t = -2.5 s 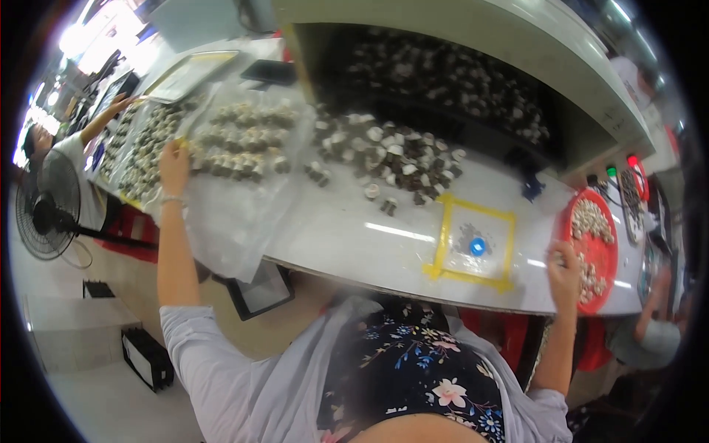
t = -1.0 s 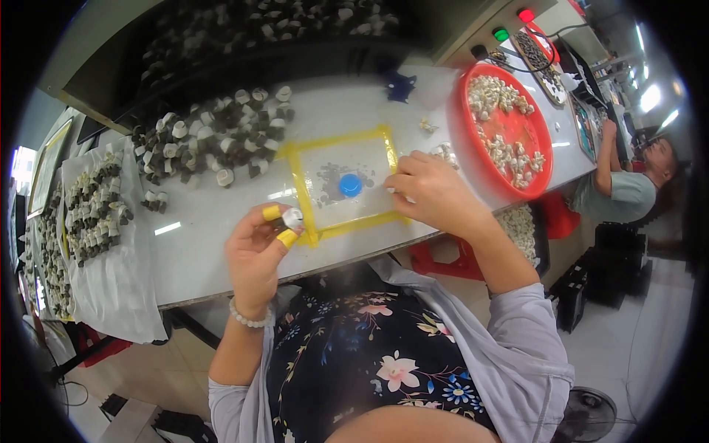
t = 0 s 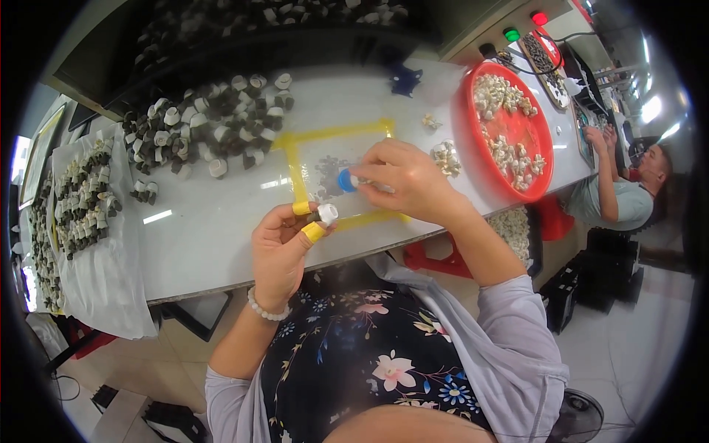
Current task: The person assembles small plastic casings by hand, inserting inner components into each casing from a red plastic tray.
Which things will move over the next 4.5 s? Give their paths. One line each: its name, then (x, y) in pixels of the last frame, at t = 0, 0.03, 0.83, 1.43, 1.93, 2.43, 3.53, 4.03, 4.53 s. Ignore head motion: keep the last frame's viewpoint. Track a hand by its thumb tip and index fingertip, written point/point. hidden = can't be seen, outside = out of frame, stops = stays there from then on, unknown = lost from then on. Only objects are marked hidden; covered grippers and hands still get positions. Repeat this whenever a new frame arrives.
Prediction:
black and white plastic casing: (325, 214) (325, 214) (325, 213) (329, 219) (295, 223) (109, 254) (114, 242) stops
small white inner component: (356, 181) (355, 181) (359, 182) (341, 214) (312, 211) (109, 237) (118, 230) hidden hidden
small white inner component: hidden hidden hidden hidden hidden hidden (398, 195) (395, 180) (399, 178)
translucent white squeeze bottle: hidden hidden hidden hidden hidden hidden hidden (433, 92) (451, 86)
left hand: (317, 227)/(311, 204) (317, 227)/(311, 204) (316, 225)/(313, 206) (321, 225)/(320, 212) (287, 234)/(280, 216) (114, 266)/(103, 259) (200, 198)/(194, 179) (214, 206)/(208, 191) (228, 224)/(215, 203)
right hand: (372, 185)/(361, 172) (371, 185)/(360, 172) (369, 191)/(358, 173) (354, 217)/(337, 199) (410, 155)/(407, 139) (438, 127)/(428, 106) (407, 199)/(404, 182) (403, 186)/(399, 167) (440, 93)/(457, 77)

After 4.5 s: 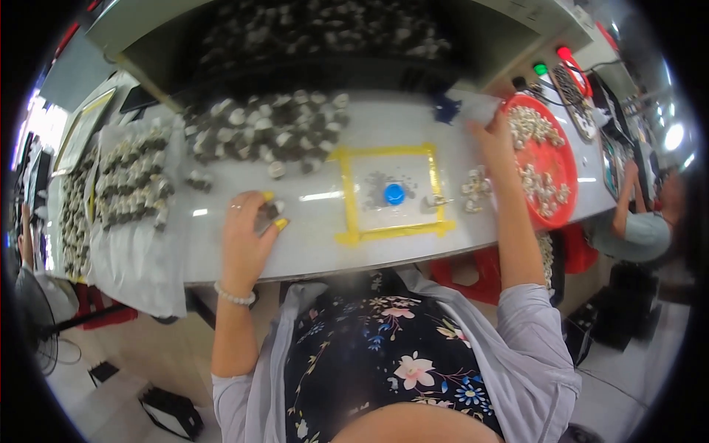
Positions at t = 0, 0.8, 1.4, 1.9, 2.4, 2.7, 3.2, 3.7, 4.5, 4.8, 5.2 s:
black and white plastic casing: (273, 209) (323, 222) (324, 223) (322, 222) (318, 220) (310, 218) (358, 218) (361, 223) stops
small white inner component: (434, 200) (434, 200) (434, 200) (434, 200) (434, 200) (434, 200) (424, 192) (393, 195) (394, 191) (377, 214) (375, 218)
translucent white squeeze bottle: (481, 115) (438, 208) (431, 204) (442, 194) (475, 113) (472, 116) (472, 116) hidden hidden hidden hidden
left hand: (273, 224)/(264, 202) (324, 237)/(315, 215) (326, 236)/(317, 217) (322, 237)/(314, 215) (311, 230)/(308, 209) (301, 225)/(300, 208) (348, 227)/(349, 208) (355, 232)/(353, 214) (358, 234)/(357, 215) stops
right hand: (471, 121)/(486, 106) (429, 224)/(434, 204) (429, 216)/(438, 199) (435, 208)/(441, 189) (464, 115)/(477, 104) (473, 137)/(491, 116) (426, 201)/(425, 187) (403, 203)/(399, 191) (403, 201)/(399, 186) (391, 223)/(382, 207) (389, 228)/(377, 212)

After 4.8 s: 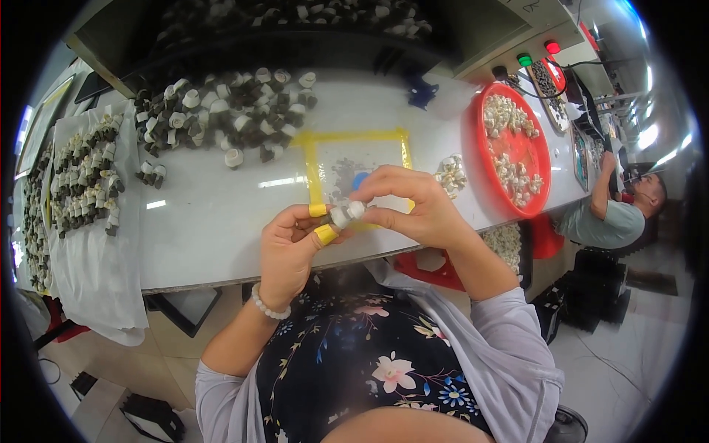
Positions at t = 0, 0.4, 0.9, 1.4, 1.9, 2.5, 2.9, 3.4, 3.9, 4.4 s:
black and white plastic casing: (338, 218) (338, 219) (353, 221) (336, 216) (90, 247) (97, 246) stops
black and white plastic casing: (233, 158) (233, 158) (233, 158) (233, 158) (233, 158) (233, 158) (237, 169) (263, 210) (313, 218) (339, 213)
small white inner component: (354, 209) (351, 213) (357, 217) (348, 206) (94, 230) (96, 233) hidden hidden hidden hidden
small white inner component: hidden hidden hidden (435, 170) (419, 181) (421, 179) (394, 185) (366, 184) (370, 184) (359, 205)
left hand: (329, 228)/(329, 208) (331, 228)/(332, 212) (333, 228)/(333, 214) (325, 225)/(322, 207) (104, 259)/(91, 248) (167, 227)/(148, 206) (239, 180)/(227, 162) (256, 218)/(258, 198) (297, 215)/(308, 201) (331, 224)/(334, 202)
right hand: (368, 218)/(359, 200) (364, 223)/(352, 205) (369, 223)/(361, 203) (440, 178)/(442, 168) (426, 187)/(420, 177) (428, 187)/(421, 172) (403, 193)/(398, 174) (374, 192)/(367, 180) (377, 192)/(373, 175) (371, 211)/(361, 192)

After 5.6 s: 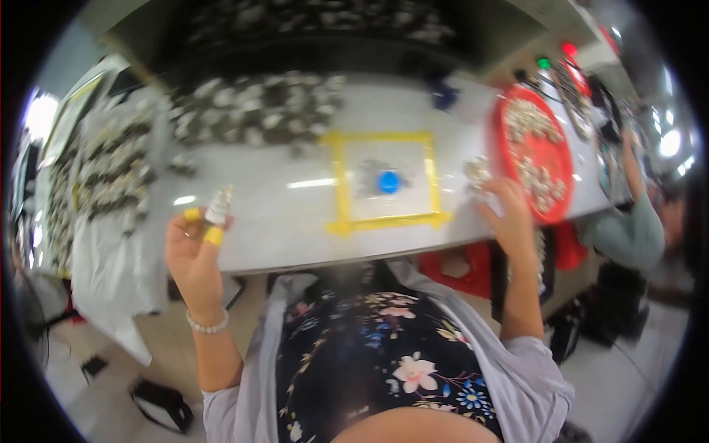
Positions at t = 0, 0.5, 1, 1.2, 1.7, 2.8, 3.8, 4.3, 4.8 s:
black and white plastic casing: (216, 214) (124, 233) (121, 231) (121, 231) hidden hidden hidden hidden hidden
black and white plastic casing: (188, 167) (188, 167) (188, 167) (219, 175) (316, 200) (367, 206) (218, 209) (113, 240) hidden
small white inner component: hidden hidden (444, 194) (439, 193) (399, 182) (384, 200) (228, 192) hidden hidden
left hand: (217, 231)/(202, 211) (120, 243)/(112, 232) (164, 209)/(150, 188) (202, 181)/(195, 160) (301, 207)/(306, 187) (357, 217)/(356, 199) (211, 223)/(201, 206) (113, 243)/(105, 236) (146, 217)/(130, 200)
right hand: (485, 205)/(490, 191) (484, 200)/(484, 181) (450, 203)/(450, 187) (445, 202)/(442, 186) (408, 190)/(402, 173) (394, 208)/(385, 187) (487, 183)/(493, 169) (490, 173)/(492, 155) (438, 195)/(433, 177)

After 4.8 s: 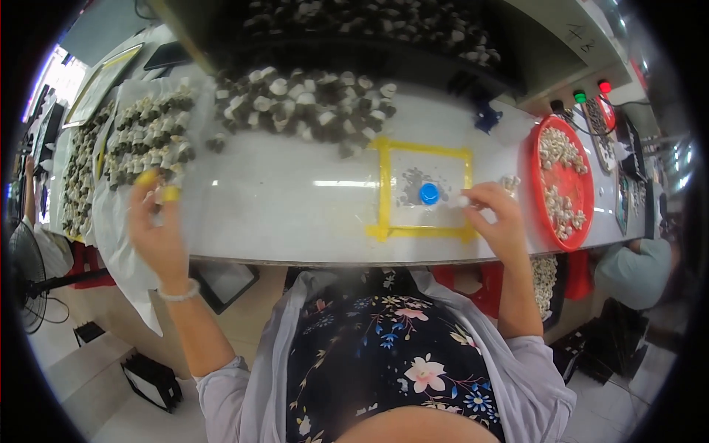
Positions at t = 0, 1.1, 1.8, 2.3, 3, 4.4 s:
black and white plastic casing: hidden (394, 212) (401, 217) (402, 217) (115, 219) hidden
small white inner component: (464, 200) (439, 192) (414, 213) (414, 214) hidden hidden
left hand: (175, 196)/(161, 177) (387, 220)/(388, 200) (391, 220)/(393, 204) (394, 221)/(393, 209) (117, 217)/(107, 210) (310, 194)/(311, 171)
right hand: (469, 212)/(467, 193) (444, 203)/(439, 183) (422, 225)/(415, 202) (424, 225)/(417, 200) (504, 197)/(506, 184) (445, 203)/(441, 187)

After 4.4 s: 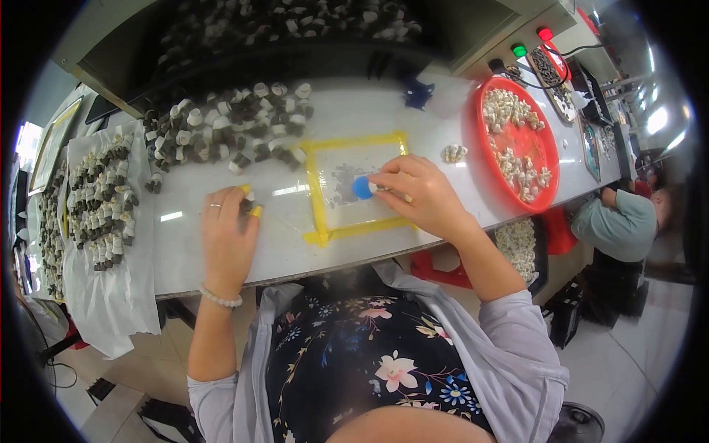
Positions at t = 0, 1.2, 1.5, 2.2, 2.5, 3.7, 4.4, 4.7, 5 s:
black and white plastic casing: (247, 205) (343, 214) (345, 218) (299, 226) (121, 242) hidden hidden hidden hidden
black and white plastic casing: (239, 164) (239, 164) (239, 164) (239, 164) (239, 164) (242, 188) (246, 210) (262, 215) (315, 222)
small white inner component: (374, 186) (359, 206) (354, 212) (313, 216) (126, 229) hidden hidden hidden hidden
left hand: (248, 214)/(243, 191) (333, 224)/(334, 203) (335, 226)/(337, 208) (292, 242)/(285, 216) (125, 259)/(109, 250) (243, 196)/(242, 179) (244, 221)/(249, 197) (269, 223)/(267, 202) (313, 235)/(317, 204)
right hand: (386, 193)/(378, 177) (371, 215)/(358, 193) (368, 222)/(353, 201) (433, 168)/(435, 153) (458, 154)/(459, 142) (380, 195)/(371, 179) (381, 190)/(372, 175) (385, 189)/(374, 171) unknown

